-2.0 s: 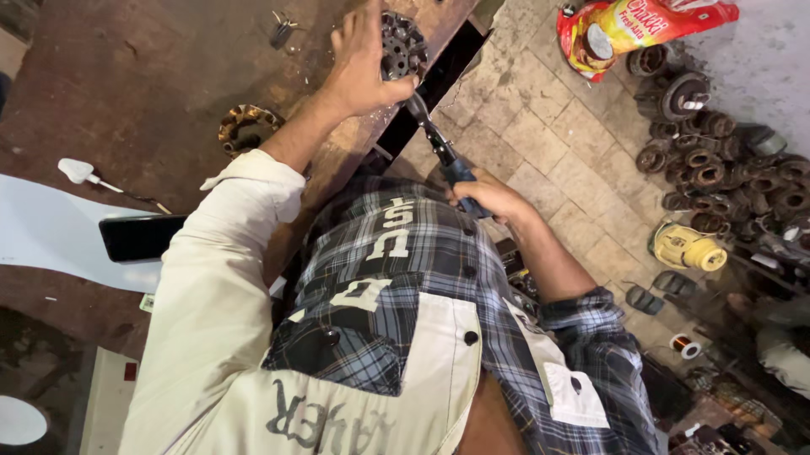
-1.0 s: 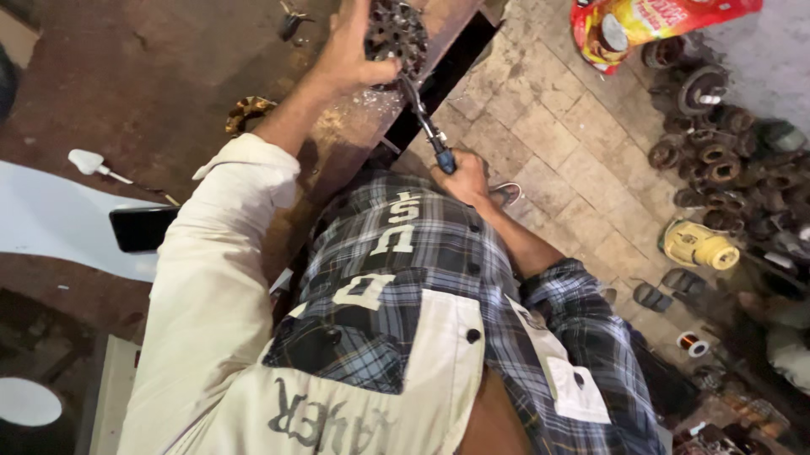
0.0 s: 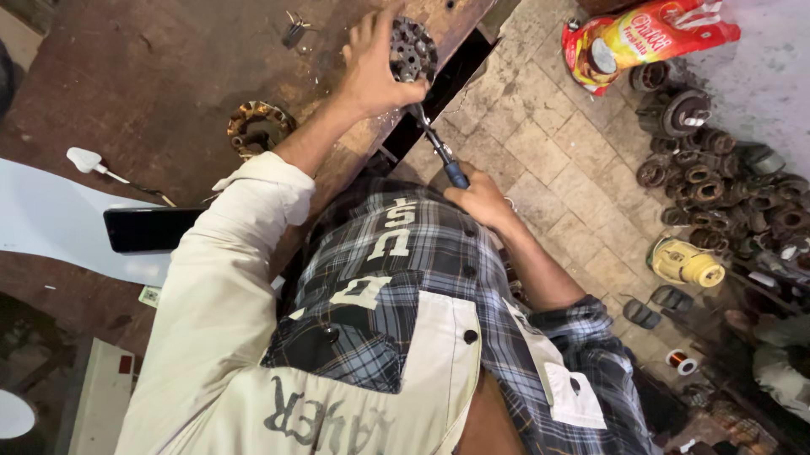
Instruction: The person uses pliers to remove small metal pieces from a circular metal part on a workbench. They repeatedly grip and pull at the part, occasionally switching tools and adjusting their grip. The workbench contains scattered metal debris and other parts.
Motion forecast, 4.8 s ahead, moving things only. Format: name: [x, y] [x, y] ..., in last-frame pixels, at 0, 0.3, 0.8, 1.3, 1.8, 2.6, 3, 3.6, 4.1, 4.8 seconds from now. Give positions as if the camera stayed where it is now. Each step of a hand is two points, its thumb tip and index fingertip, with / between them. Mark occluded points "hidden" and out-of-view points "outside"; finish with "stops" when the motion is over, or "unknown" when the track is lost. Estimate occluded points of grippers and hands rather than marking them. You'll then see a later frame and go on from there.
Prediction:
blue-handled tin snips: [437, 143] [445, 150] [433, 140] [426, 141] [435, 136] [435, 143] [429, 137] [425, 140] [419, 139] [437, 141]
left hand: [413, 87]/[394, 2] [411, 92]/[401, 9] [403, 91]/[416, 9] [404, 87]/[410, 10] [407, 91]/[410, 10] [415, 81]/[395, 2] [401, 80]/[399, 4] [407, 96]/[401, 70] [397, 82]/[394, 4] [413, 77]/[403, 8]
right hand: [447, 191]/[448, 164] [455, 201]/[458, 184] [446, 185]/[442, 172] [429, 182]/[433, 178] [447, 181]/[446, 172] [449, 196]/[450, 187] [435, 187]/[433, 182] [429, 183]/[440, 189] [427, 184]/[429, 186] [443, 183]/[452, 172]

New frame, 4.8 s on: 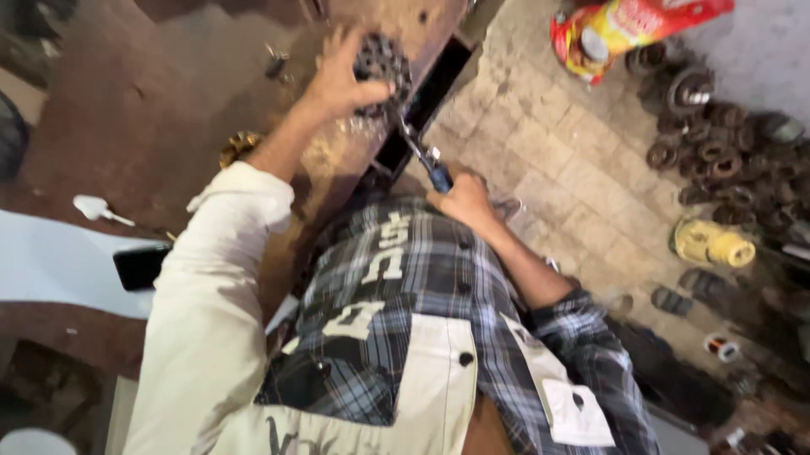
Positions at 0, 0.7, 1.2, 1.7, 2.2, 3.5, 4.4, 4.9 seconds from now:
blue-handled tin snips: [423, 153] [441, 168] [428, 152] [423, 157] [422, 150] [420, 151] [414, 148] [431, 159]
left hand: [387, 96]/[369, 27] [387, 116]/[393, 38] [381, 120]/[388, 41] [381, 117]/[394, 42] [378, 122]/[390, 45] [372, 109]/[364, 24] [377, 106]/[370, 24] [394, 107]/[345, 34]
right hand: [434, 195]/[442, 182] [452, 197]/[449, 199] [439, 192]/[436, 193] [434, 191]/[445, 188] [434, 186]/[442, 183] [431, 188]/[431, 190] [421, 181]/[428, 180] [435, 195]/[444, 164]

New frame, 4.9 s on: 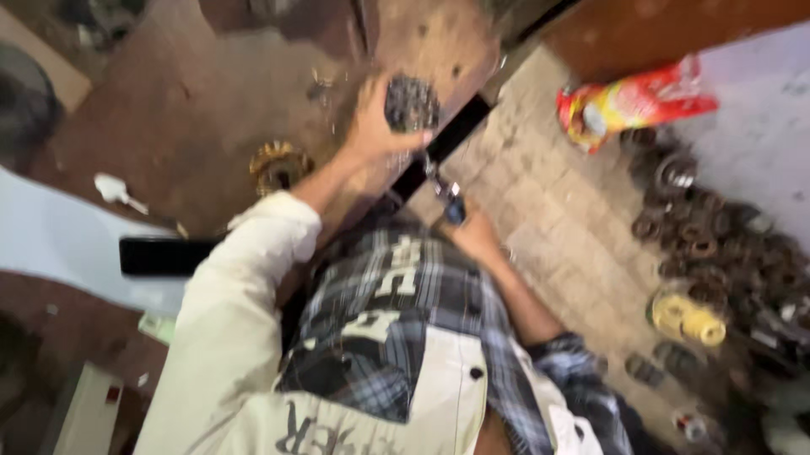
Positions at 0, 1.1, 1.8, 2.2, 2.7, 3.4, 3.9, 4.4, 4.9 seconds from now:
dark round metal stator: [411, 105] [336, 115] stops
blue-handled tin snips: [444, 190] [385, 146] [358, 158] [348, 104] hidden hidden hidden hidden hidden
left hand: [425, 134]/[393, 66] [415, 182]/[372, 149] [353, 187]/[329, 170] [328, 212]/[289, 178] [340, 224]/[329, 207] [350, 242]/[343, 239] [317, 229]/[311, 230] [315, 203]/[311, 210] [330, 237]/[330, 249]
right hand: [443, 223]/[455, 196] [408, 192]/[418, 161] [382, 195]/[382, 151] [351, 164]/[348, 129] [332, 110]/[338, 100] [463, 229]/[463, 225] [470, 228]/[472, 227] [448, 246]/[452, 239] [415, 233]/[416, 228]

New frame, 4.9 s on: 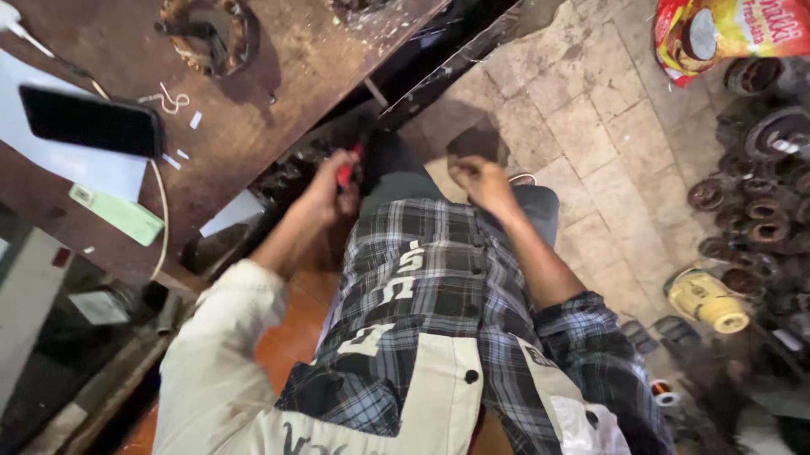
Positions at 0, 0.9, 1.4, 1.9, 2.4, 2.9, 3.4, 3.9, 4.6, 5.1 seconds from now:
dark round metal stator: [361, 4] [452, 67] [454, 82] [465, 85] [473, 83] [474, 101] [447, 74] [449, 87] [426, 82] [417, 68]
red-handled pliers: [349, 164] [526, 179] [546, 118] [546, 110] [549, 111] [526, 116] [553, 99] [530, 101] [490, 113] [512, 114]
left hand: [352, 154]/[350, 167] outside/[453, 5] [478, 26]/[453, 27] [499, 44]/[479, 38] [510, 58]/[495, 49] [503, 63]/[521, 45] [481, 29]/[473, 18] [493, 43]/[470, 36] [467, 43]/[457, 26] [461, 41]/[460, 26]
right hand: [452, 170]/[454, 161] [504, 199]/[512, 172] [562, 173]/[564, 132] [574, 151]/[581, 121] [566, 174]/[554, 143] [539, 149]/[532, 127] [563, 149]/[556, 122] [559, 140]/[557, 114] [504, 151]/[496, 129] [530, 150]/[524, 123]

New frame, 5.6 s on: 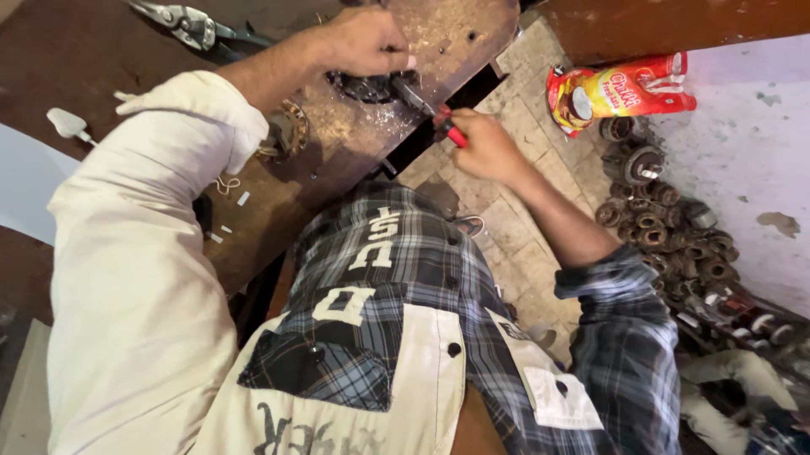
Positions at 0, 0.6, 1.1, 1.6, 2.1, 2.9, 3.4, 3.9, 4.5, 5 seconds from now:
red-handled pliers: [437, 116] [434, 113] [465, 37] [467, 50] [464, 46] [448, 95] [435, 109] [462, 102] [440, 105] [424, 120]
left hand: [409, 67]/[393, 63] [399, 58]/[398, 47] [401, 43]/[395, 34] [412, 49]/[399, 45] [408, 49]/[409, 21] [406, 46]/[395, 44] [410, 52]/[404, 46] [396, 50]/[396, 43] [404, 57]/[400, 47] [400, 54]/[390, 53]
right hand: [460, 145]/[443, 122] [449, 138]/[441, 118] [483, 59]/[485, 29] [487, 75]/[490, 30] [486, 75]/[500, 47] [476, 137]/[467, 105] [452, 148]/[437, 132] [477, 140]/[469, 116] [460, 143]/[458, 123] [442, 139]/[426, 125]

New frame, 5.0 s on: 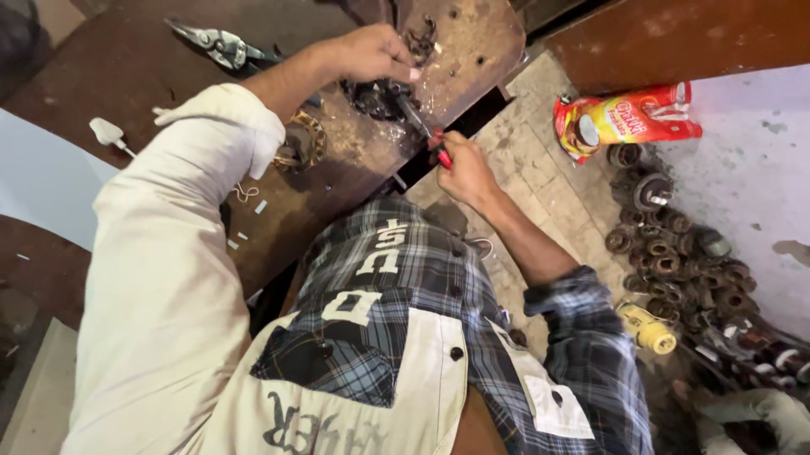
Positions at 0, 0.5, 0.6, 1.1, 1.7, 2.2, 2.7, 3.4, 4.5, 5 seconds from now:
red-handled pliers: [432, 138] [467, 89] [460, 86] [458, 78] [497, 91] [601, 216] [599, 209] [598, 178] [580, 154] [553, 104]
left hand: [411, 76]/[401, 75] [284, 13]/[356, 58] [278, 84]/[362, 126] [293, 155]/[351, 176] [370, 176]/[414, 166] [473, 234]/[490, 151] [465, 253]/[488, 161] [460, 227]/[495, 152] [460, 216]/[496, 140] [437, 80]/[440, 48]
right hand: [448, 156]/[434, 142] [472, 129]/[469, 103] [469, 121]/[470, 96] [449, 106]/[455, 77] [465, 127]/[477, 99] [479, 242]/[502, 197] [496, 268]/[507, 229] [497, 234]/[499, 213] [496, 230]/[500, 198] [508, 134]/[507, 120]

